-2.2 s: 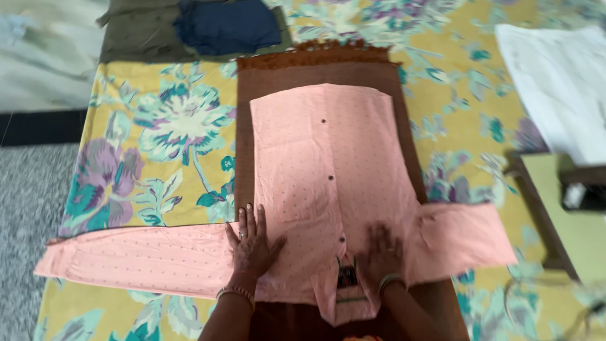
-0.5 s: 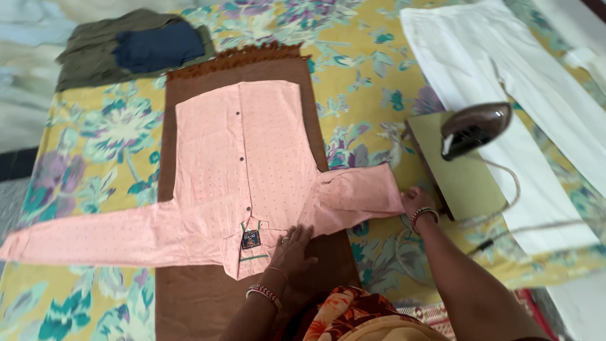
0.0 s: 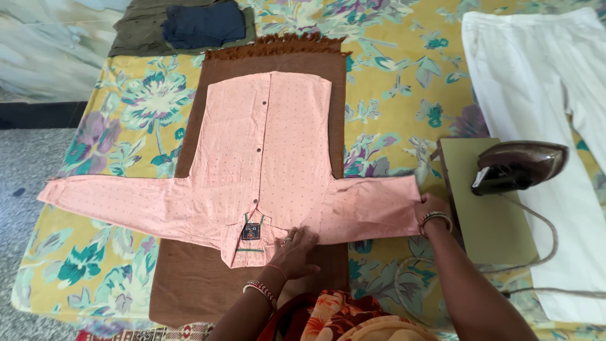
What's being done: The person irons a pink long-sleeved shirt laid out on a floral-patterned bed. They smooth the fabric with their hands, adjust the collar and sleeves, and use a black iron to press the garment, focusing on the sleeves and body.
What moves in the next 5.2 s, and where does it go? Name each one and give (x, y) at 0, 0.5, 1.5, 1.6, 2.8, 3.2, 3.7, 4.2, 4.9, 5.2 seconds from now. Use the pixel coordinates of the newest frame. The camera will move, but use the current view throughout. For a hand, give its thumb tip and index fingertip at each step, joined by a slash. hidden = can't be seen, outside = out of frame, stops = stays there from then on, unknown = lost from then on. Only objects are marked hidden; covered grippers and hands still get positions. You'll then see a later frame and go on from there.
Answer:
left hand: (318, 271)/(316, 234) (322, 272)/(319, 237) (324, 268)/(320, 235) (315, 248)/(309, 233) (257, 264)/(262, 237) (259, 258)/(264, 235) (261, 260)/(265, 240) (258, 266)/(264, 241) stops
right hand: (412, 202)/(418, 204) (362, 219)/(378, 193) (347, 238)/(357, 204) (348, 239)/(358, 204) (253, 261)/(262, 234) (252, 262)/(261, 236) (258, 259)/(264, 232) (256, 253)/(262, 226) (257, 250)/(261, 225) (258, 249)/(261, 224)

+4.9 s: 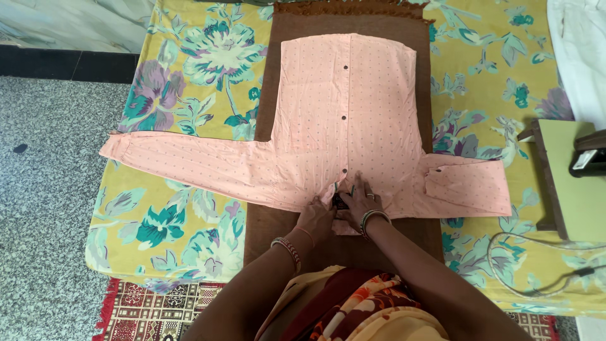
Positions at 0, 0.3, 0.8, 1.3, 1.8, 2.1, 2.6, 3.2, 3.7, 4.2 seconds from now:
left hand: (333, 229)/(333, 208) (334, 231)/(335, 207) (333, 228)/(331, 207) (334, 212)/(335, 202) (331, 217)/(333, 198) (329, 232)/(335, 209) (328, 246)/(336, 218) (329, 246)/(333, 219) (332, 243)/(330, 218) (333, 215)/(335, 214)
right hand: (341, 215)/(340, 191) (341, 214)/(339, 190) (347, 215)/(344, 192) (343, 216)/(341, 186) (354, 219)/(349, 208) (353, 226)/(347, 219) (346, 215)/(348, 212) (349, 215)/(355, 217) (348, 214)/(348, 206) (347, 212)/(348, 216)

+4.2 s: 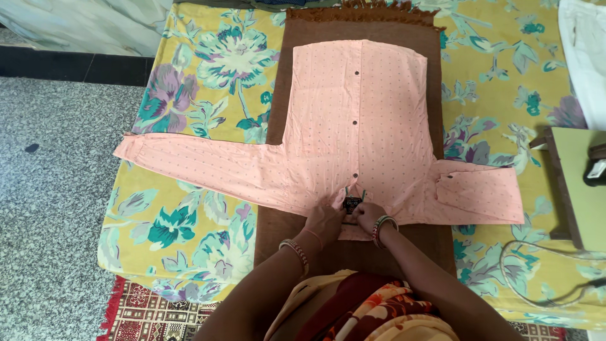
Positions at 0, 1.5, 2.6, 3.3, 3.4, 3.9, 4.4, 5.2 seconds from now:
left hand: (341, 218)/(343, 216) (341, 223)/(333, 213) (334, 239)/(342, 222) (336, 225)/(337, 211) (335, 222)/(338, 209) (335, 229)/(343, 196) (337, 228)/(345, 193) (337, 233)/(347, 189)
right hand: (355, 214)/(355, 218) (348, 213)/(351, 214) (365, 236)/(363, 233) (377, 230)/(368, 215) (376, 227)/(367, 213) (373, 227)/(365, 198) (372, 220)/(363, 191) (375, 231)/(357, 188)

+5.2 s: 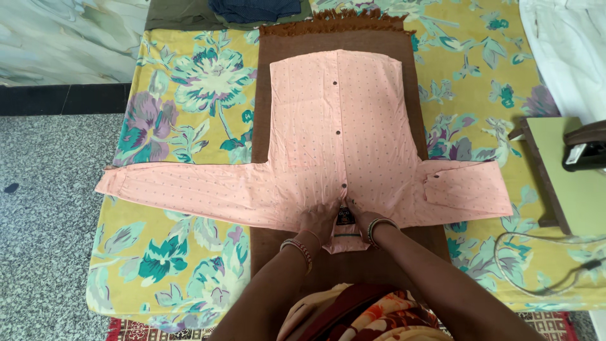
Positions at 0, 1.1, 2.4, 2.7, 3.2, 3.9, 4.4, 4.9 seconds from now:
left hand: (331, 244)/(337, 198) (328, 248)/(337, 192) (339, 217)/(332, 199) (340, 221)/(330, 198) (337, 219)/(338, 197) (338, 218)/(337, 197) (337, 221)/(341, 196) (346, 230)/(340, 191)
right hand: (369, 238)/(347, 196) (366, 237)/(354, 192) (358, 218)/(362, 196) (352, 217)/(358, 199) (353, 215)/(351, 199) (346, 204)/(349, 199) (348, 205)/(349, 195) (373, 231)/(382, 210)

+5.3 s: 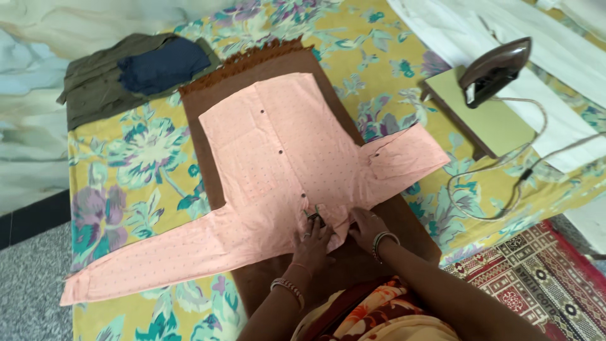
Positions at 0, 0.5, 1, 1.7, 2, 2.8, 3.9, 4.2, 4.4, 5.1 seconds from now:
pink long-sleeved shirt: (287, 167) (298, 166) (300, 167) (308, 160) (308, 158) (298, 177) (295, 163) (290, 164) (285, 166) (284, 167)
black electric iron: (494, 73) (494, 73) (494, 73) (503, 92) (508, 95) (393, 197) (354, 176) (354, 180) (351, 188) (344, 194)
left hand: (333, 262)/(330, 225) (343, 254)/(334, 224) (348, 244)/(331, 230) (359, 237)/(337, 226) (355, 233)/(340, 226) (325, 229)/(317, 228) (319, 238)/(288, 227) (329, 226)/(316, 235) (331, 239)/(319, 241) (327, 249)/(322, 251)
right hand: (351, 231)/(351, 212) (370, 218)/(369, 195) (426, 140)/(434, 137) (476, 100)/(492, 93) (488, 98)/(495, 94) (358, 173)/(362, 183) (331, 172)/(342, 183) (333, 175)/(339, 185) (330, 181)/(339, 189) (323, 190)/(332, 198)

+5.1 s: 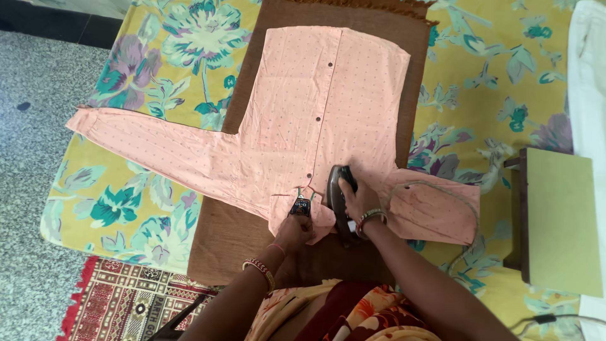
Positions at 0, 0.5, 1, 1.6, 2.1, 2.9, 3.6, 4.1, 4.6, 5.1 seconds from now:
pink long-sleeved shirt: (315, 136) (317, 138) (316, 140) (314, 140) (315, 134) (308, 134) (313, 120) stops
black electric iron: (345, 205) (340, 193) (336, 185) (339, 187) (359, 174) outside outside outside outside outside
left hand: (314, 235)/(309, 234) (315, 235)/(309, 234) (315, 237)/(310, 235) (315, 237)/(309, 234) (313, 230)/(307, 227) (325, 211)/(312, 206) (394, 192)/(389, 174) (413, 170)/(412, 149) (420, 168)/(416, 139) (424, 177)/(416, 142)
right hand: (340, 181)/(347, 193) (332, 168)/(340, 180) (329, 161)/(336, 170) (334, 166)/(349, 174) (363, 145)/(362, 166) outside outside outside outside outside

